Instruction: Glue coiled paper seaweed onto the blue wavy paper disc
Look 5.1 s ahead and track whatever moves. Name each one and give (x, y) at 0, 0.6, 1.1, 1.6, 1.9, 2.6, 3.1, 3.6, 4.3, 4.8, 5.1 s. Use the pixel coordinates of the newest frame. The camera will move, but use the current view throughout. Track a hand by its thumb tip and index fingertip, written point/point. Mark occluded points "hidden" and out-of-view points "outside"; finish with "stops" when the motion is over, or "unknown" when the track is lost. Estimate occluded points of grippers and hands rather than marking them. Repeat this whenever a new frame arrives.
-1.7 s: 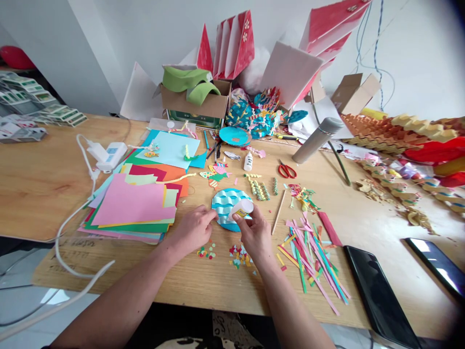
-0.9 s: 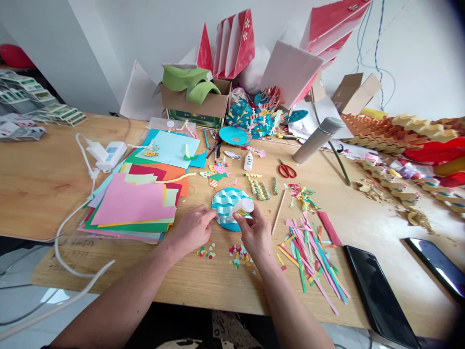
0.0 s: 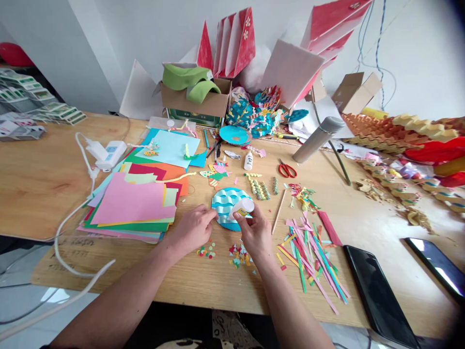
white glue bottle with yellow label: (243, 207) (243, 207) (244, 207) (244, 206) (245, 206) (252, 206) (256, 204) (272, 178) (286, 156) (315, 185) (283, 189)
left hand: (204, 222)/(216, 221) (203, 222)/(216, 221) (204, 222)/(216, 221) (203, 222)/(216, 221) (203, 222)/(216, 221) (203, 222)/(216, 220) (202, 222)/(216, 221) (204, 220)/(215, 220) (231, 221)/(242, 199) (214, 205)/(215, 201) (214, 203)/(216, 198)
right hand: (234, 212)/(238, 206) (234, 213)/(237, 206) (235, 212)/(237, 206) (235, 211)/(238, 207) (235, 211)/(238, 207) (252, 203)/(253, 210) (265, 198)/(259, 210) (286, 168)/(259, 178) (306, 144)/(261, 156) (329, 179)/(302, 182) (294, 183)/(276, 192)

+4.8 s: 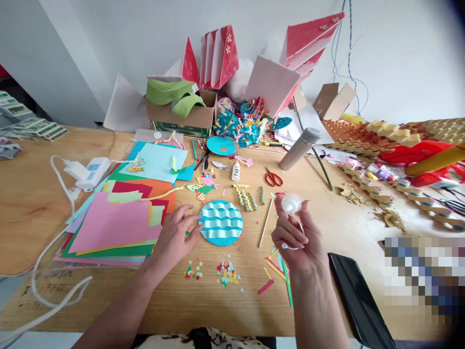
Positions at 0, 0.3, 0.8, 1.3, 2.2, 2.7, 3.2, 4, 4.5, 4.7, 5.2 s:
white glue bottle with yellow label: (291, 205) (264, 206) (259, 208) stops
left hand: (199, 224)/(201, 219) (199, 222)/(202, 216) (203, 224)/(211, 217) (201, 222)/(212, 221) (202, 222)/(212, 223) (202, 222)/(212, 222) (204, 223)/(213, 223) (207, 226)/(215, 224) stops
right hand: (303, 199)/(280, 201) (274, 200)/(259, 208) (263, 205)/(262, 213) (263, 205)/(263, 211) (256, 208)/(258, 212) (254, 209)/(257, 212) (255, 209)/(258, 210) (255, 209)/(258, 210) (255, 209)/(258, 209) (255, 209)/(258, 209) (251, 209)/(256, 208)

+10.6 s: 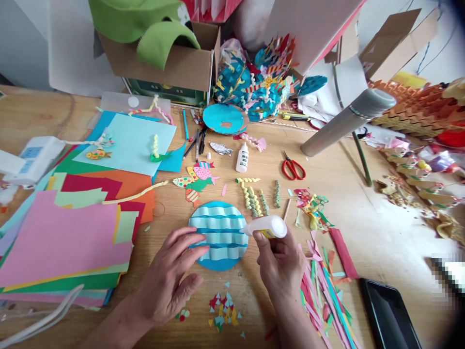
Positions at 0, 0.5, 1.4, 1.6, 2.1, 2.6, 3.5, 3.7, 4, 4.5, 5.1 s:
white glue bottle with yellow label: (268, 227) (268, 227) (275, 221) (275, 220) (279, 221) (271, 222) (277, 222) (271, 223) (271, 224) (279, 225) (290, 231)
left hand: (199, 279)/(212, 252) (199, 280)/(212, 252) (199, 279)/(212, 252) (199, 280)/(211, 252) (199, 279)/(212, 252) (200, 278)/(212, 252) (197, 270)/(209, 253) (195, 268)/(209, 252) (187, 265)/(203, 248) (170, 247)/(188, 247) (167, 246)/(187, 246)
right hand: (256, 230)/(259, 229) (259, 228)/(262, 227) (270, 223)/(270, 227) (274, 220)/(275, 230) (280, 218)/(282, 233) (264, 223)/(266, 224) (274, 223)/(274, 229) (263, 226)/(266, 225) (262, 227)/(267, 226) (288, 223)/(287, 238) (312, 230)/(299, 249)

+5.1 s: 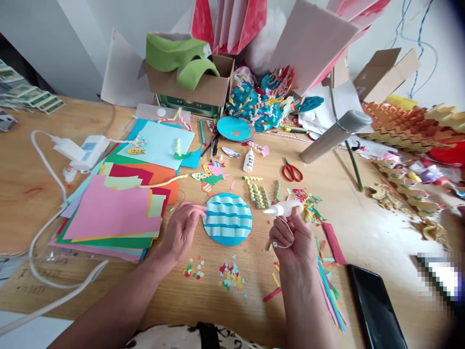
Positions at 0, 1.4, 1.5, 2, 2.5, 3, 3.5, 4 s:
white glue bottle with yellow label: (285, 208) (282, 204) (281, 204) (258, 205) (251, 204) (238, 204) (232, 205) (228, 205)
right hand: (299, 205)/(291, 223) (296, 199)/(281, 198) (295, 201)/(279, 198) (268, 202)/(259, 203) (252, 201)/(255, 203) (231, 205)/(239, 205) (222, 208)/(231, 204) (218, 208)/(227, 207)

